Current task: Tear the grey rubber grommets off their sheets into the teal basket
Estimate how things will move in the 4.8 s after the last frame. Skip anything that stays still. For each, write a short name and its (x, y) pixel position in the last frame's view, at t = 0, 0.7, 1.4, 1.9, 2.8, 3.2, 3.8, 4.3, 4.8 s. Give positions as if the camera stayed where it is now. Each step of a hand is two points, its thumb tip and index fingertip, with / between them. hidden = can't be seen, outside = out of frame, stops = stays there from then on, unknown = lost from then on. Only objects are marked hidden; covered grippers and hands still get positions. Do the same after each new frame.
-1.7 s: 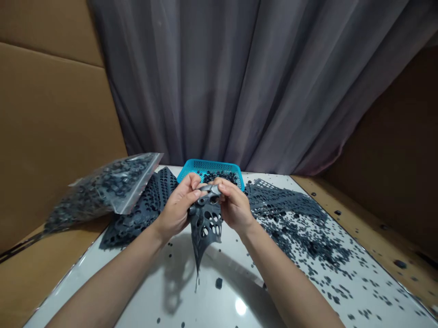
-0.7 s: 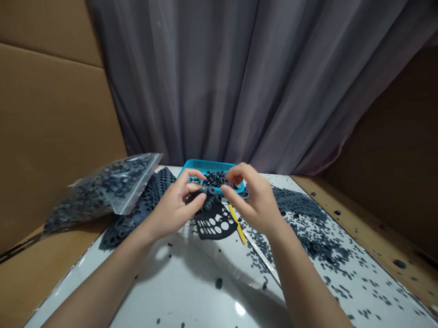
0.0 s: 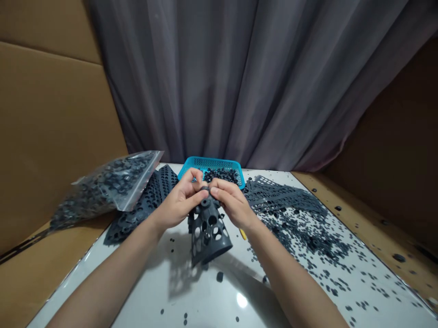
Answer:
grey perforated rubber grommet sheet: (208, 228) (198, 200) (189, 195) (193, 199) (202, 205) (200, 220) (189, 221) (188, 236) (200, 237)
small grey rubber grommet: hidden (243, 166) (271, 166) (269, 164) hidden hidden hidden hidden hidden
left hand: (209, 191)/(200, 186) (189, 170)/(181, 168) (183, 167)/(175, 161) (187, 169)/(179, 164) (194, 191)/(193, 178) (203, 183)/(192, 181) (191, 176)/(180, 178) (196, 187)/(186, 186) (212, 204)/(217, 214)
right hand: (210, 189)/(217, 200) (246, 163)/(237, 176) (284, 155)/(246, 171) (278, 159)/(245, 160) (205, 184)/(216, 190) (201, 185)/(211, 197) (206, 179)/(213, 190) (198, 209)/(209, 207) (208, 201)/(218, 211)

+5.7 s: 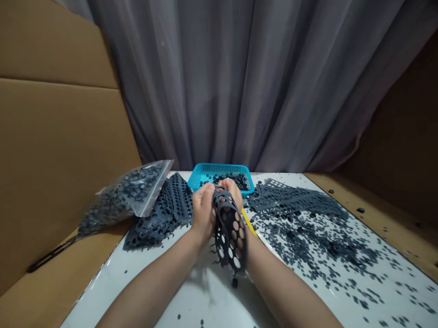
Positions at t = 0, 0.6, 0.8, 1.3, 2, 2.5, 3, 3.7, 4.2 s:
grey perforated rubber grommet sheet: (229, 228) (213, 218) (214, 201) (214, 202) (222, 206) (211, 221) (215, 215) (219, 209) (207, 221)
small grey rubber grommet: hidden (252, 166) (248, 169) (237, 175) hidden hidden hidden hidden hidden
left hand: (214, 182)/(211, 194) (209, 187)/(208, 189) (213, 189)/(211, 184) (215, 191)/(214, 184) (216, 193)/(216, 182) (217, 190)/(220, 185) unknown
right hand: (229, 173)/(230, 188) (252, 164)/(249, 174) (249, 168)/(242, 171) (242, 173)/(223, 177) (235, 176)/(234, 175) (214, 196)/(227, 204) (233, 175)/(239, 187) (234, 179)/(235, 176) (211, 197)/(222, 205)

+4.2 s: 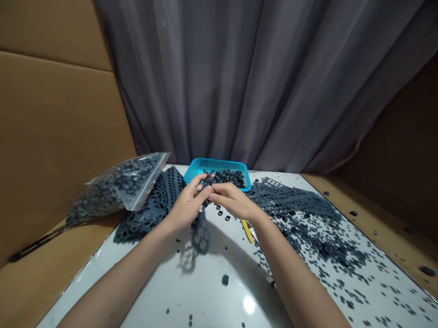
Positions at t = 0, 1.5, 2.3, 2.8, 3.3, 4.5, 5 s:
grey perforated rubber grommet sheet: (201, 219) (214, 214) (206, 229) (202, 223) (197, 212) (200, 199) (202, 199)
small grey rubber grommet: hidden hidden hidden hidden (236, 174) (253, 169) (245, 167)
left hand: (213, 187)/(213, 176) (213, 200)/(209, 190) (208, 189)/(195, 190) (205, 189)/(193, 188) (196, 177)/(193, 176) (195, 176)/(193, 169) (197, 178)/(194, 171)
right hand: (207, 194)/(217, 203) (212, 196)/(226, 200) (212, 189)/(216, 204) (215, 186)/(219, 202) (238, 167)/(234, 184) (265, 155)/(245, 182) (256, 157)/(240, 177)

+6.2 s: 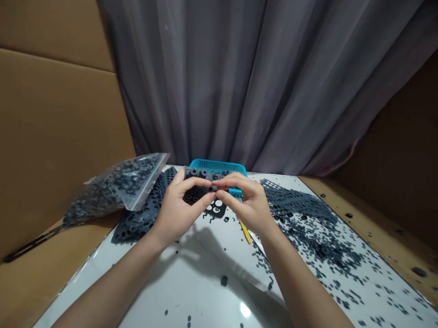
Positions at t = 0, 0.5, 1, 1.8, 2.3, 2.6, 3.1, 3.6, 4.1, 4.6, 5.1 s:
grey perforated rubber grommet sheet: (203, 196) (206, 196) (202, 190) (207, 201) (202, 215) (200, 212) (199, 215) (203, 223) (201, 225) (199, 222) (218, 202)
small grey rubber grommet: (214, 189) (216, 180) (224, 178) hidden hidden hidden hidden hidden hidden hidden hidden
left hand: (214, 191)/(211, 187) (210, 188)/(211, 179) (195, 175)/(192, 160) (203, 185)/(204, 167) (198, 178)/(187, 167) (190, 175)/(179, 168) (194, 178)/(191, 171) (198, 187)/(203, 179) (209, 193)/(214, 189) (202, 181)/(195, 178) (212, 193)/(212, 172)
right hand: (217, 191)/(212, 187) (222, 184)/(220, 180) (222, 184)/(231, 174) (209, 189)/(216, 186) (207, 180)/(210, 188) (206, 171)/(211, 183) (230, 167)/(228, 178) (209, 192)/(215, 197) (208, 197)/(212, 200) (234, 174)/(236, 187) (226, 170)/(228, 170)

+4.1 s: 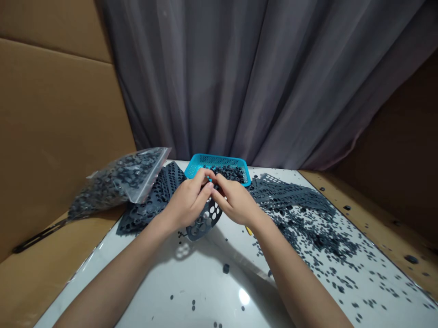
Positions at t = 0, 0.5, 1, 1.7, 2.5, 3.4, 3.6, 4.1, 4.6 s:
grey perforated rubber grommet sheet: (204, 216) (203, 213) (221, 195) (206, 216) (210, 197) (210, 208) (205, 216) (204, 207) (211, 209)
left hand: (212, 186)/(216, 182) (205, 173)/(198, 171) (214, 186)/(214, 165) (217, 183)/(221, 171) (209, 188)/(209, 165) (212, 193)/(216, 171) (218, 205)/(223, 179) (205, 174)/(200, 168) (207, 177)/(205, 168)
right hand: (211, 189)/(214, 192) (236, 167)/(238, 180) (228, 163)/(229, 164) (215, 180)/(219, 190) (221, 165)/(219, 165) (210, 187)/(220, 193) (209, 193)/(222, 203) (220, 172)/(227, 185) (212, 186)/(216, 194)

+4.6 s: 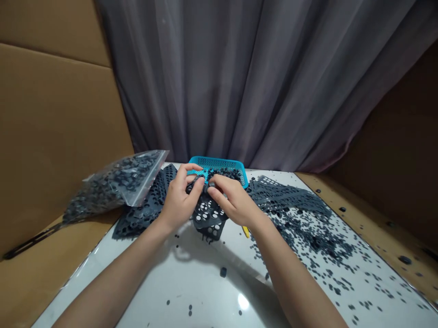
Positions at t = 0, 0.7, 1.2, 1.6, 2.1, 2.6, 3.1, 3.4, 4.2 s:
grey perforated rubber grommet sheet: (207, 211) (199, 225) (204, 225) (202, 224) (200, 207) (193, 200) (198, 197) (204, 197) (207, 207)
left hand: (204, 179)/(202, 171) (204, 177)/(193, 173) (205, 179)/(194, 177) (201, 175)/(195, 172) (195, 175)/(191, 169) (186, 170)/(182, 164) (192, 177)/(189, 163) (204, 184)/(202, 167) (213, 196)/(215, 175)
right hand: (208, 189)/(212, 196) (208, 182)/(208, 196) (214, 170)/(210, 181) (222, 167)/(226, 174) (223, 170)/(228, 171) (234, 163)/(229, 182) (227, 160)/(221, 172) (224, 172)/(230, 176) (206, 189)/(217, 195)

